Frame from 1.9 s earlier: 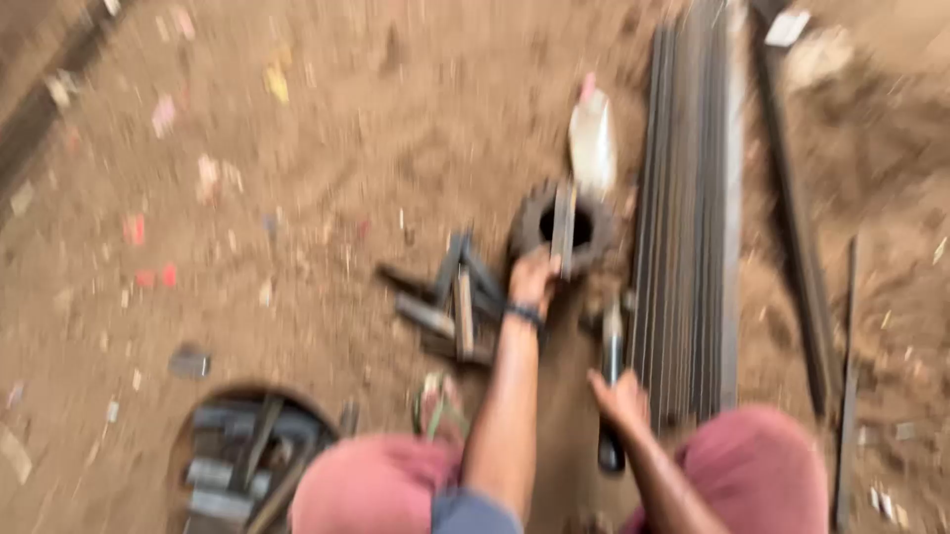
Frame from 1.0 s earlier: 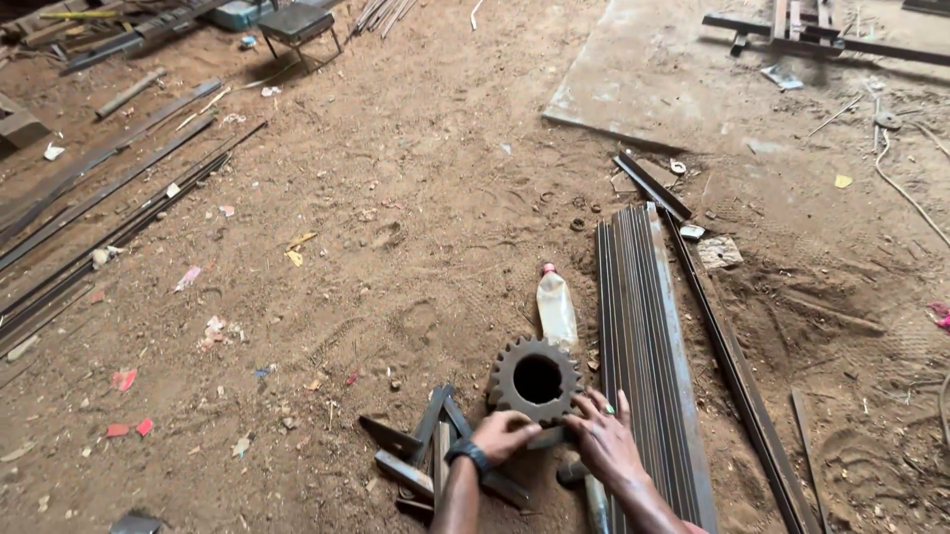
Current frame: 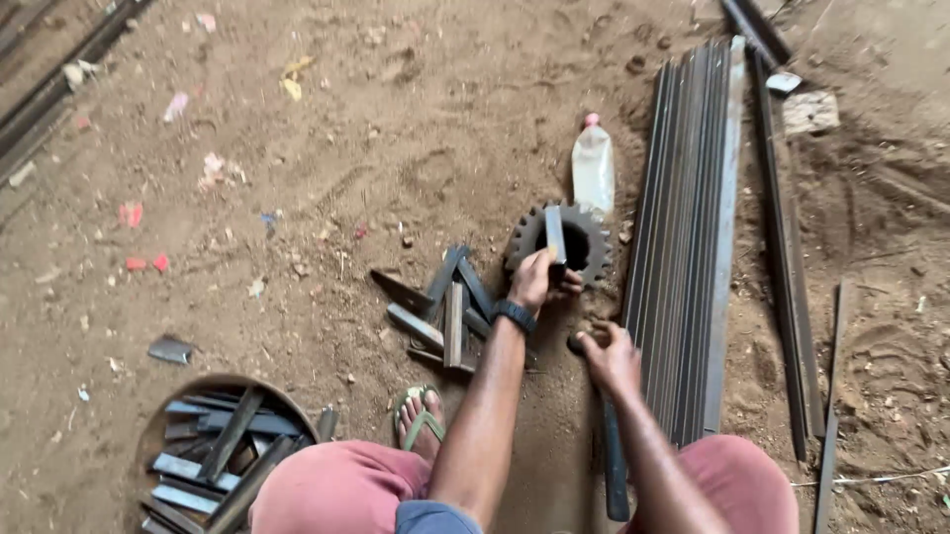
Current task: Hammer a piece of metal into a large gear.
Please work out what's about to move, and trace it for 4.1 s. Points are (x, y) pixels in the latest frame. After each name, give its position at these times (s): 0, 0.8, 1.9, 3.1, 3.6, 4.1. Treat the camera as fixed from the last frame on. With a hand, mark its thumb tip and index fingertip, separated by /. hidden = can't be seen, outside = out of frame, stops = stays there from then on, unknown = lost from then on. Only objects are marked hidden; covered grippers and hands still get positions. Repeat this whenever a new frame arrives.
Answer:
ball-peen hammer: (610, 415) (592, 398) (640, 285) (600, 247) (623, 335) (597, 373)
short angle iron piece: (555, 242) (540, 253) (561, 245) (552, 262) (562, 252) (578, 237)
left hand: (549, 244)/(567, 258) (535, 265)/(548, 271) (546, 281)/(531, 278) (534, 293)/(524, 295) (552, 274)/(554, 274) (575, 239)/(580, 240)
right hand: (575, 341)/(591, 327) (593, 407)/(609, 402) (601, 350)/(629, 330) (607, 296)/(613, 300) (615, 355)/(618, 371) (595, 388)/(607, 406)

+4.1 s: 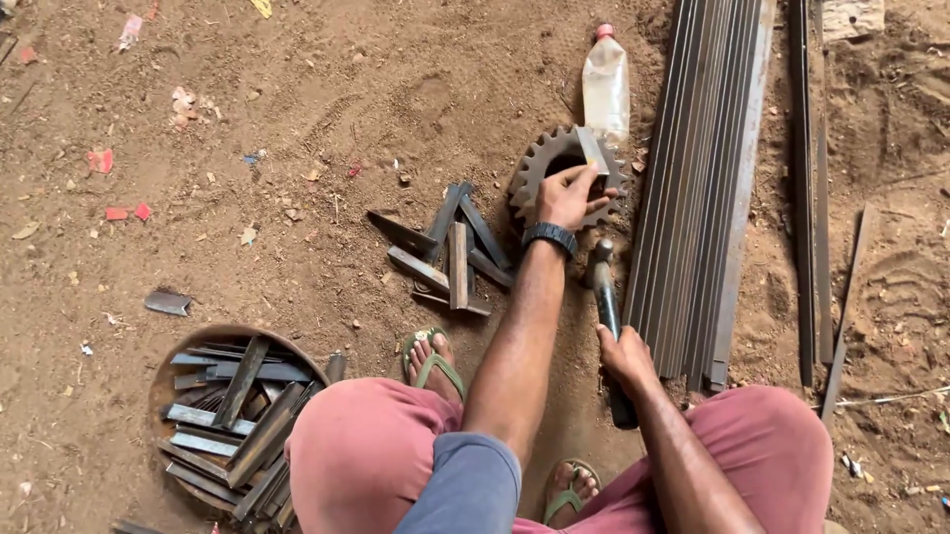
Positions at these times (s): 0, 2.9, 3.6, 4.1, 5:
ball-peen hammer: (609, 319) (603, 264) (581, 288) (594, 277) (590, 271)
short angle iron piece: (592, 156) (488, 200) stops
short angle iron piece: hidden hidden (451, 200) (562, 160) (575, 146)
left hand: (592, 166)/(597, 166) (261, 467)/(235, 451) (455, 247)/(456, 233) (566, 183)/(567, 183) (573, 139)/(582, 157)
right hand: (603, 327)/(613, 344) (626, 261)/(637, 258) (600, 301)/(604, 291) (617, 286)/(615, 277) (617, 279)/(615, 283)

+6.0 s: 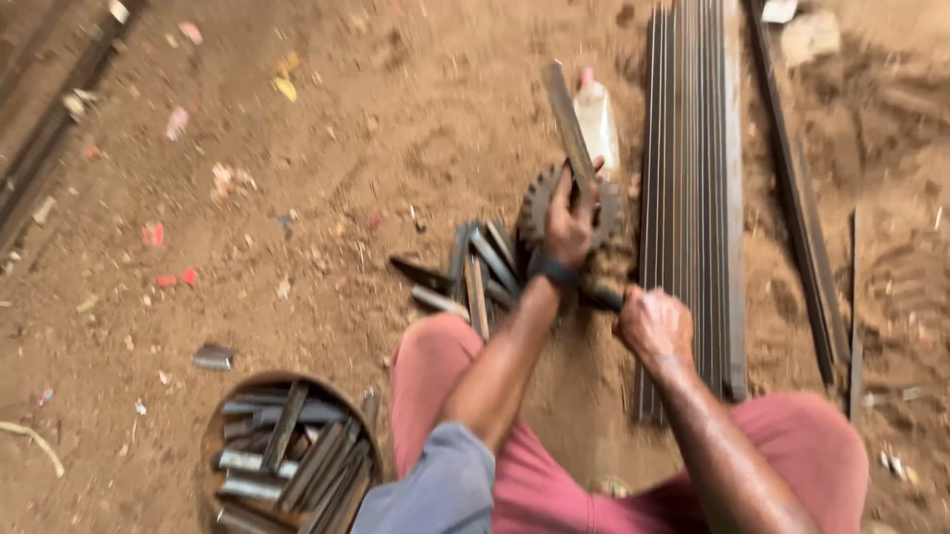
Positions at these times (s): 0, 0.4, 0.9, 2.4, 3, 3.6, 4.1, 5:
ball-peen hammer: (609, 298) (611, 297) (608, 290) (614, 297) (626, 298) (624, 284) (623, 273) (605, 309)
short angle iron piece: (568, 126) (510, 173) (576, 192) (517, 207) hidden hidden hidden hidden
left hand: (594, 182)/(596, 159) (542, 193)/(552, 191) (570, 183)/(589, 214) (514, 217)/(505, 222) (347, 396)/(326, 403) (325, 476)/(312, 469) (321, 454)/(315, 443) (415, 289)/(396, 273)
right hand: (627, 308)/(633, 305) (639, 298)/(637, 310) (638, 296)/(638, 308) (631, 304)/(645, 302) (634, 310)/(658, 303) unknown

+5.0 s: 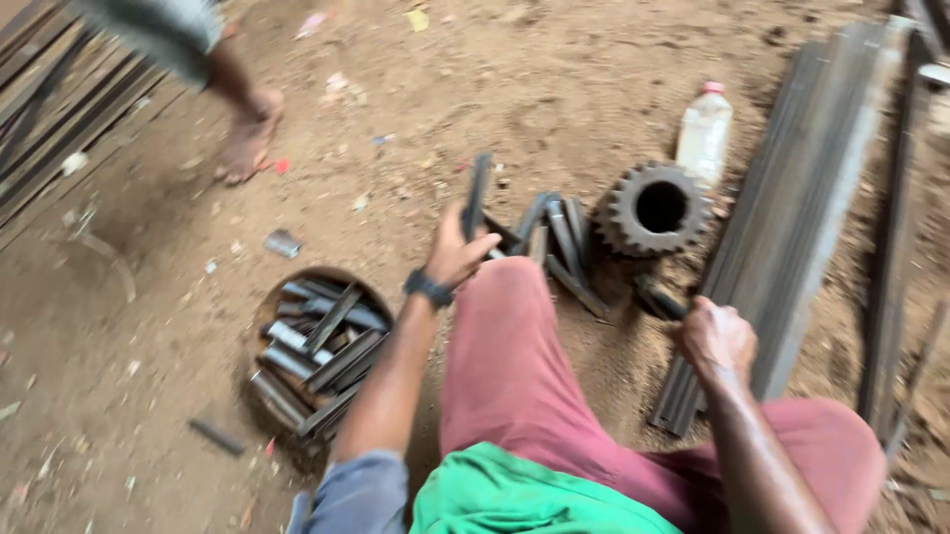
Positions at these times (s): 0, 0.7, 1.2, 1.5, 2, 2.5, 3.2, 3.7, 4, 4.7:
ball-peen hammer: (667, 307) (676, 297) (681, 297) (681, 296) (686, 297) (682, 296) (680, 299) (678, 308) (657, 320) (686, 318)
short angle iron piece: (477, 196) (658, 198) (673, 193) (675, 186) (665, 193) (664, 188) (674, 191) (617, 176) (466, 260) (466, 260)
left hand: (494, 231)/(478, 213) (660, 194)/(668, 213) (672, 183)/(684, 197) (673, 180)/(687, 193) (658, 198)/(681, 206) (666, 185)/(673, 196) (681, 181)/(683, 199) (606, 191)/(614, 198) (467, 345)/(462, 340) (339, 393)/(335, 385)
right hand: (672, 323)/(693, 317) (705, 314)/(698, 328) (713, 314)/(702, 328) (712, 315)/(702, 329) (716, 315)/(704, 332) (713, 313)/(701, 331) (706, 319)/(703, 330) (683, 331)/(708, 327) (670, 343)/(692, 330) (711, 327)/(729, 331)

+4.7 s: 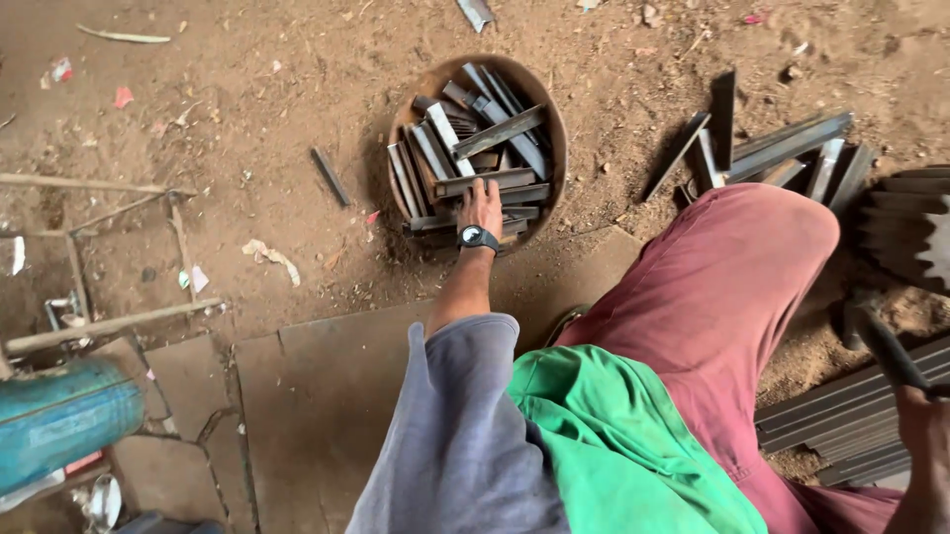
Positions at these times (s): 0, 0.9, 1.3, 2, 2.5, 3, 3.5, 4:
ball-peen hammer: (888, 353) (949, 379) (945, 375) outside outside outside outside outside
short angle iron piece: hidden hidden (543, 97) outside outside outside outside outside
left hand: (491, 198)/(490, 188) (505, 193)/(510, 178) (610, 142)/(605, 103) outside outside outside outside outside
right hand: (910, 382)/(927, 399) outside outside outside outside/(948, 396) outside/(948, 401) outside/(949, 405) outside

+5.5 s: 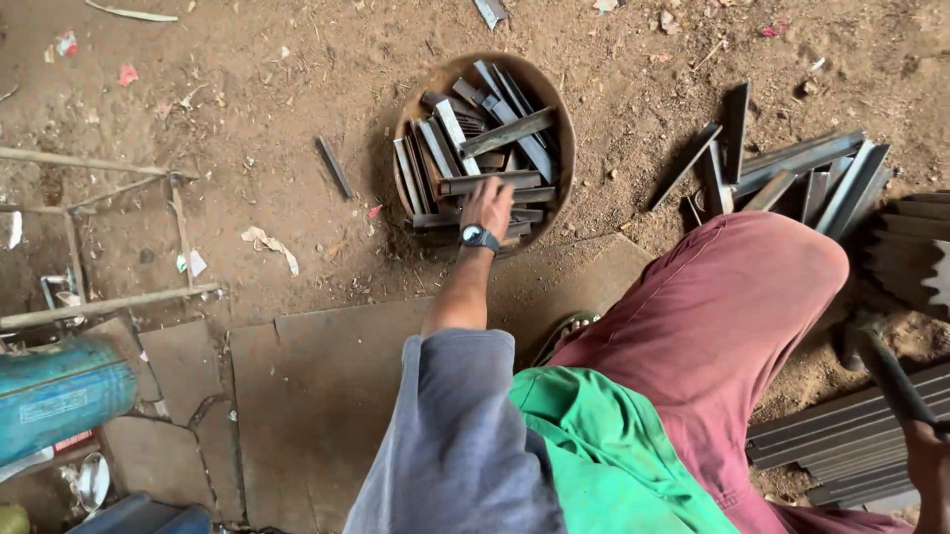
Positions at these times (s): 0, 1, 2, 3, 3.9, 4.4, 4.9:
ball-peen hammer: (894, 383) outside outside outside outside outside (931, 418)
left hand: (506, 201)/(507, 188) outside outside outside outside outside outside
right hand: (906, 423)/(909, 424) outside outside outside outside outside (927, 458)/(872, 461)

